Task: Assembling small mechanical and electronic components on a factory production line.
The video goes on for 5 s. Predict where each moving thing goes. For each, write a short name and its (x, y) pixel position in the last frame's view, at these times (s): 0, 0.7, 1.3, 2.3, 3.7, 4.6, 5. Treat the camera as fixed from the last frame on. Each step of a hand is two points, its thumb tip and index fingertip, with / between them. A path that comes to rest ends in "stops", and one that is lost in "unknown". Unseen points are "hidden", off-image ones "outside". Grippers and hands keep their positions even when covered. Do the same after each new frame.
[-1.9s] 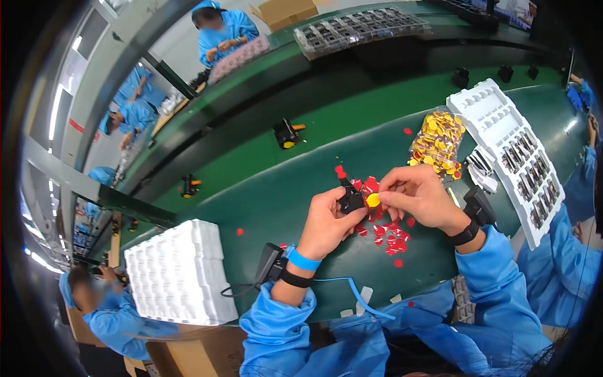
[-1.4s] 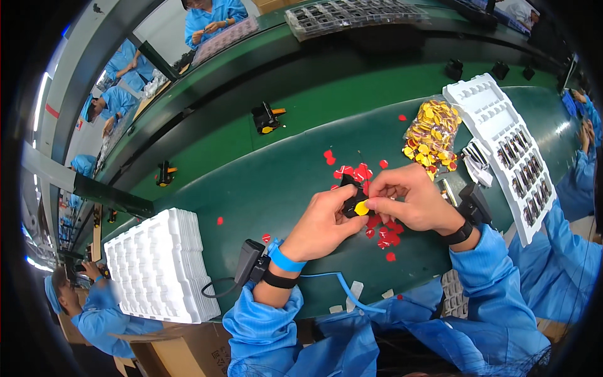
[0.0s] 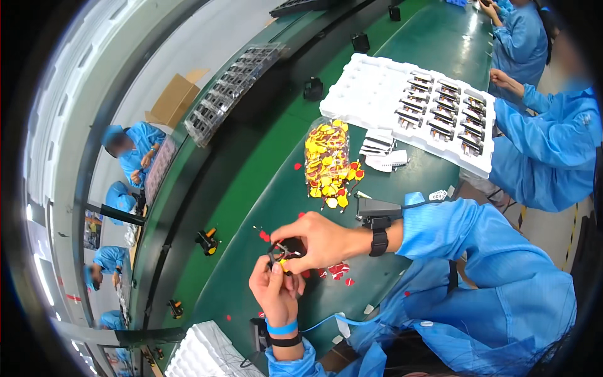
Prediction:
black plastic housing: (287, 253) (291, 257) (280, 255) (284, 261) (216, 222) stops
yellow round sticker: (285, 265) hidden hidden hidden (222, 230) stops
metal roller mechanism: (363, 198) (368, 203) (272, 253) (280, 252) hidden hidden hidden
left hand: (267, 265)/(281, 262) (295, 260)/(289, 243) (286, 253)/(285, 254) (285, 252)/(286, 258) (267, 257)/(269, 273) (264, 270)/(262, 278) (270, 268)/(267, 277)
right hand: (290, 267)/(277, 241) (371, 199)/(379, 188) (281, 258)/(294, 246) (289, 252)/(297, 247) (230, 183)/(241, 180) (385, 204)/(394, 201) (340, 196)/(347, 194)

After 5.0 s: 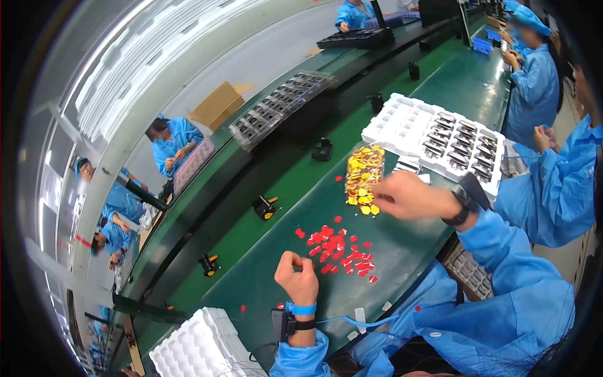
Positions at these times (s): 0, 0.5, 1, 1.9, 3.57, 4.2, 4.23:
black plastic housing: (322, 149) (320, 157) (302, 229) (287, 239) (276, 250) stops
metal roller mechanism: hidden hidden hidden hidden (433, 134) (381, 261) (380, 262)
left hand: (303, 259)/(299, 266) (306, 252)/(302, 260) (305, 249)/(301, 261) (293, 251)/(279, 234) (316, 257)/(316, 258) (383, 262)/(378, 256) (383, 262)/(378, 256)
right hand: (378, 201)/(383, 200) (327, 144)/(323, 141) (314, 218)/(320, 213) (319, 196)/(324, 195) (441, 138)/(445, 139) (392, 266)/(387, 252) (393, 267)/(387, 253)

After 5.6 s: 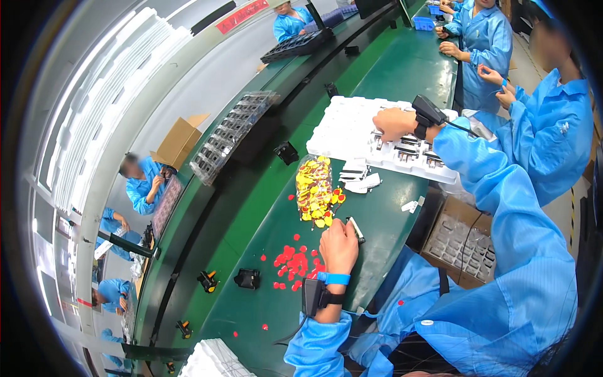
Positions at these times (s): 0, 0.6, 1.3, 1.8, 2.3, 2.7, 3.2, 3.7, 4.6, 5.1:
metal roller mechanism: (379, 139) (376, 177) (361, 249) (344, 249) (350, 236) (356, 230) stops
metal roller mechanism: hidden hidden hidden hidden hidden (384, 128) (386, 129) (377, 121) (369, 215) (366, 216)
white paper strip: hidden hidden (370, 246) (370, 193) (353, 166) hidden hidden hidden hidden hidden
left hand: (350, 223)/(343, 232) (352, 245)/(346, 242) (364, 250)/(364, 257) (342, 249)/(346, 256) (349, 229)/(347, 237) (352, 222)/(345, 234) (334, 230)/(329, 237) (353, 213)/(348, 220) (375, 223)/(375, 227) (373, 225)/(369, 229)
right hand: (385, 139)/(385, 129) (386, 176)/(394, 173) (371, 254)/(378, 248) (374, 199)/(381, 200) (351, 169)/(353, 158) (390, 127)/(389, 122) (388, 129)/(388, 122) (375, 122)/(386, 118) (382, 223)/(386, 221) (379, 233)/(385, 223)

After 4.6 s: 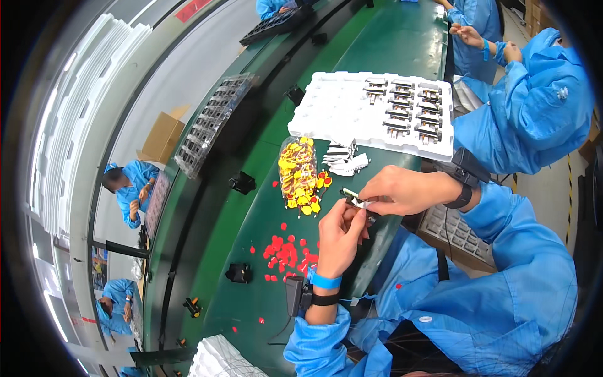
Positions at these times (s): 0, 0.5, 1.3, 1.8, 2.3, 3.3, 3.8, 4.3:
metal roller mechanism: (356, 202) (353, 202) (331, 216) (330, 206) (325, 209) stops
white paper strip: (362, 204) (358, 208) (337, 147) hidden hidden hidden hidden hidden
yellow round sticker: hidden hidden hidden hidden hidden hidden (287, 206) (271, 254)
left hand: (363, 209)/(364, 213) (362, 212)/(357, 216) (330, 214)/(333, 218) (334, 207)/(327, 215) (242, 266)/(241, 270) (257, 271)/(256, 273) (268, 266)/(268, 268) (268, 260)/(279, 256)
right hand: (371, 210)/(375, 206) (368, 220)/(374, 209) (346, 148)/(344, 142) (344, 185)/(347, 183) (323, 195)/(326, 191) (300, 196)/(302, 191) (289, 198)/(291, 198) (275, 248)/(275, 251)

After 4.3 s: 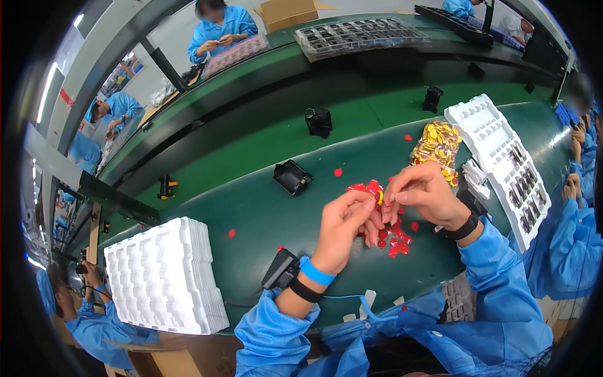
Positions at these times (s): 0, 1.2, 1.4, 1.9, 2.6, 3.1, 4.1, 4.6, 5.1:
black plastic housing: (292, 177) (292, 177) (292, 177) (292, 177) (294, 174) (348, 196) (370, 204) (375, 211) (276, 190)
yellow round sticker: (380, 197) (385, 185) (400, 162) (403, 164) (397, 173) (385, 196) (378, 219) (378, 226) hidden
left hand: (368, 199)/(377, 204) (364, 213)/(362, 213) (353, 211)/(347, 210) (331, 213)/(327, 212) (296, 186)/(293, 184) (349, 206)/(345, 203) (370, 223)/(369, 216) (368, 223)/(368, 222) (281, 196)/(268, 203)
right hand: (396, 196)/(392, 199) (388, 180)/(392, 193) (401, 160)/(406, 173) (402, 158)/(408, 174) (393, 169)/(402, 183) (386, 193)/(388, 203) (379, 216)/(370, 195) (376, 229)/(368, 191) (447, 186)/(455, 186)

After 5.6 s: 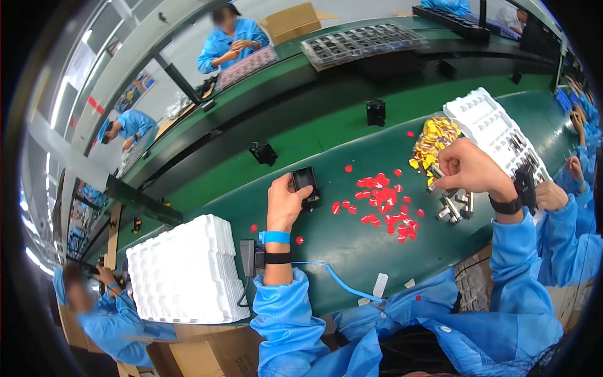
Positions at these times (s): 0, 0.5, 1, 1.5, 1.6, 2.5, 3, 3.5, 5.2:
black plastic housing: (304, 184) (342, 185) (348, 189) (351, 189) (350, 189) (389, 103) stops
metal roller mechanism: (437, 176) (368, 174) (370, 179) (367, 181) (367, 182) hidden hidden hidden hidden
black plastic housing: (263, 153) (263, 153) (263, 153) (263, 153) (263, 153) (263, 153) (240, 167) (290, 162) (328, 165)
left hand: (310, 185)/(303, 179) (353, 191)/(346, 189) (356, 189)/(350, 190) (359, 188)/(356, 190) (358, 190)/(355, 191) (351, 186)/(345, 191) (232, 161)/(226, 152) (286, 162)/(285, 179) (376, 212)/(371, 226)
right hand: (437, 187)/(452, 179) (375, 184)/(378, 184) (376, 190)/(382, 187) (370, 193)/(376, 191) (369, 195)/(376, 193) (391, 98)/(400, 98) (429, 188)/(433, 190) (430, 164)/(432, 164) (390, 202)/(390, 208)

